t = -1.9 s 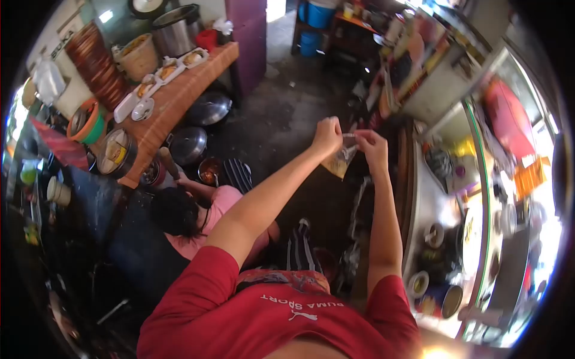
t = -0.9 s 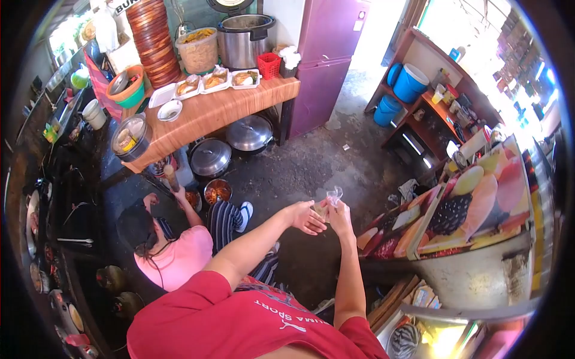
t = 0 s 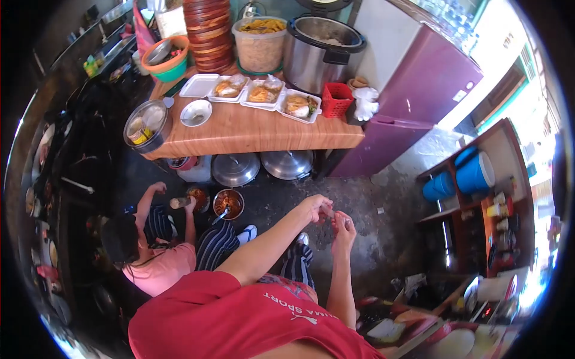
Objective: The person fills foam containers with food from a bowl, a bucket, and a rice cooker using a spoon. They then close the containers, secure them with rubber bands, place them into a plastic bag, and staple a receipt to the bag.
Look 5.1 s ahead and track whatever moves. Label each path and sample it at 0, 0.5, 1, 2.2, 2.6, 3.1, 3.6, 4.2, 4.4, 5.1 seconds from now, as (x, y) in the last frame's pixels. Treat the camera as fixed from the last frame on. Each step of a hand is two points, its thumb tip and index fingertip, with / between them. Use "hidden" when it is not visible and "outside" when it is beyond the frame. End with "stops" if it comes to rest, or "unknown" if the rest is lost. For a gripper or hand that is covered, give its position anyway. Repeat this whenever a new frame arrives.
small clear sauce bag: (329, 217) (343, 155) (346, 140) (312, 125) (309, 108) (306, 114) stops
metal serving spoon: hidden hidden hidden (261, 21) (261, 21) (261, 21) (253, 14) (249, 21) (247, 24) (264, 18)
left hand: (331, 203)/(329, 207) (343, 143)/(345, 134) (350, 129)/(353, 121) (312, 113)/(314, 114) (305, 95)/(307, 85) (296, 90)/(299, 74) (228, 111)/(227, 102) (210, 121)/(209, 114) (213, 118)/(212, 110) (212, 114)/(212, 111)
right hand: (338, 215)/(338, 213) (352, 142)/(350, 140) (357, 122)/(355, 116) (315, 113)/(315, 115) (308, 96)/(311, 98) (312, 105)/(315, 109) (262, 21)/(265, 19) (255, 16)/(251, 17) (258, 20)/(252, 22) (269, 15)/(267, 17)

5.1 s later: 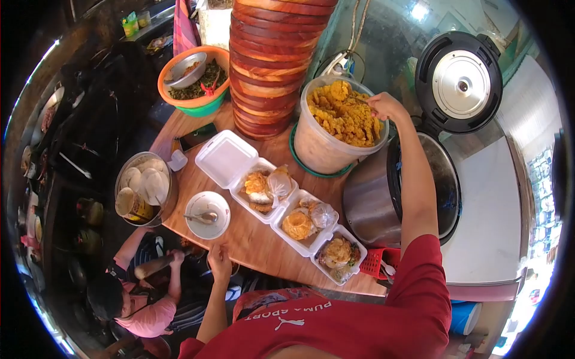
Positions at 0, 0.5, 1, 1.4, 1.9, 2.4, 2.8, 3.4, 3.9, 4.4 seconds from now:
metal serving spoon: (361, 104) (308, 143) (270, 180) (272, 174) (341, 105) (348, 103) (360, 95) (349, 99) (359, 101) (368, 102)
left hand: (225, 249)/(225, 245) (243, 218)/(244, 210) (245, 193)/(242, 184) (244, 193)/(241, 184) (242, 202)/(238, 190) (236, 212)/(235, 203) (253, 213)/(254, 207) (251, 222)/(254, 218) (256, 223)/(258, 221) (268, 222)/(271, 221)
right hand: (370, 104)/(366, 103) (327, 147)/(320, 145) (290, 184)/(285, 181) (293, 183)/(288, 180) (354, 107)/(352, 102) (364, 108)/(365, 112) (376, 102)/(372, 104) (364, 98)/(363, 99) (361, 112)/(363, 116) (376, 109)/(374, 113)

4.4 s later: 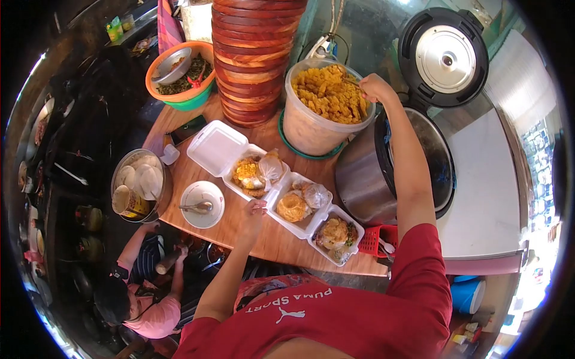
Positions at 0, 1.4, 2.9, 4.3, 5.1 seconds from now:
metal serving spoon: (352, 81) (313, 191) (347, 80) (360, 228) (362, 143)
left hand: (262, 206)/(265, 204) (282, 205)/(282, 200) (269, 219)/(272, 213) (319, 241)/(321, 232) (279, 241)/(283, 236)
right hand: (361, 87)/(359, 91) (338, 210)/(333, 205) (365, 84)/(361, 89) (373, 256)/(372, 248) (384, 169)/(373, 166)

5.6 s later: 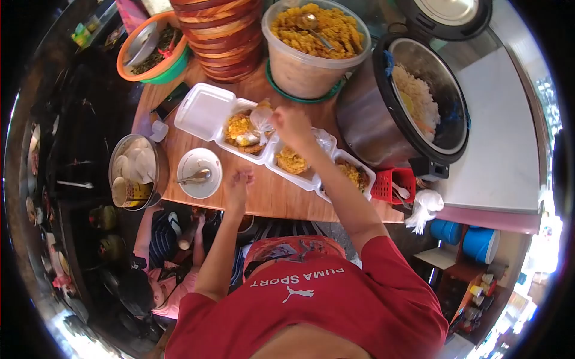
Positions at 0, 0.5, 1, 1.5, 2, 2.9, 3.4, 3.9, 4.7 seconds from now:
small clear sauce bag: (262, 116) (266, 115) (267, 110) (261, 124) (260, 128) (258, 127) (258, 127) hidden hidden
white foam clamshell container: (226, 123) (226, 123) (226, 123) (226, 123) (226, 123) (230, 123) (235, 124) (250, 130) (252, 132)
left hand: (244, 173)/(249, 169) (232, 140)/(231, 128) (230, 138)/(229, 127) (240, 138)/(240, 128) (243, 137)/(242, 134) (194, 123)/(183, 129) (201, 130)/(193, 118) (250, 148)/(257, 134) (240, 116)/(231, 116)
right hand: (272, 120)/(278, 117) (266, 108)/(268, 107) (262, 94)/(262, 96) (246, 142)/(242, 135) (278, 130)/(278, 123) (272, 139)/(273, 126) (273, 143)/(269, 127) (283, 135)/(284, 135) (281, 127)/(280, 126)

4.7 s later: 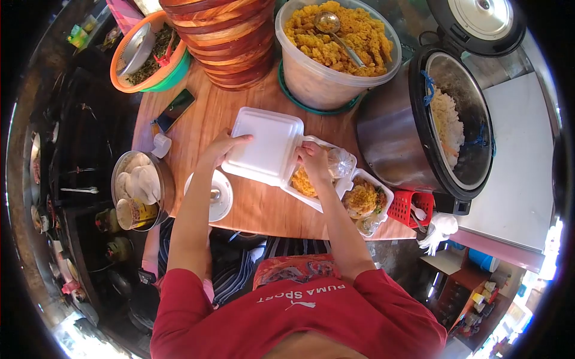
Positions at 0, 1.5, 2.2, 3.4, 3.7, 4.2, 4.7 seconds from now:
white foam clamshell container: (264, 146) (262, 193) (287, 249) (240, 240) (234, 233) (239, 227) (239, 229)
left hand: (251, 136)/(240, 132) (238, 200)/(242, 190) (213, 218)/(258, 220) (207, 254)/(225, 240) (207, 252)/(223, 239) (215, 249)/(227, 231) (214, 250)/(223, 239)
right hand: (297, 147)/(296, 145) (300, 163)/(287, 169) (286, 220)/(267, 216) unknown

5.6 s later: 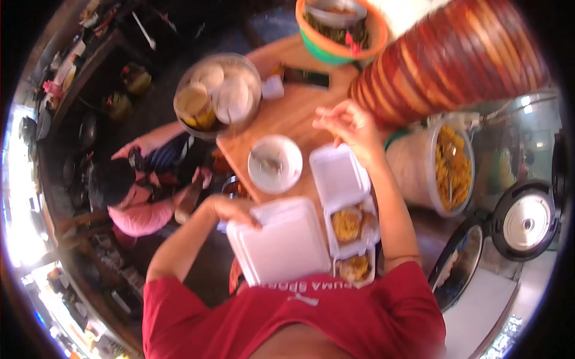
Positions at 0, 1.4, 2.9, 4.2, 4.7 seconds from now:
small clear sauce bag: (369, 223) (369, 223) hidden (367, 226) (375, 232)
white foam clamshell container: (279, 242) (275, 291) (312, 113) (346, 155) (346, 155)
white foam clamshell container: (346, 201) (346, 201) (338, 199) (355, 220) (354, 221)
thin rubber band: (331, 122) (288, 281) (318, 105) (354, 151) (354, 151)
left hand: (256, 231)/(268, 223) (262, 289)/(263, 269) (303, 107)/(298, 101) (347, 229)/(351, 206) (341, 225)/(353, 205)
right hand: (328, 118)/(332, 115) (304, 309)/(301, 283) (360, 164)/(364, 157) (375, 238)/(379, 234) (380, 249)/(381, 246)

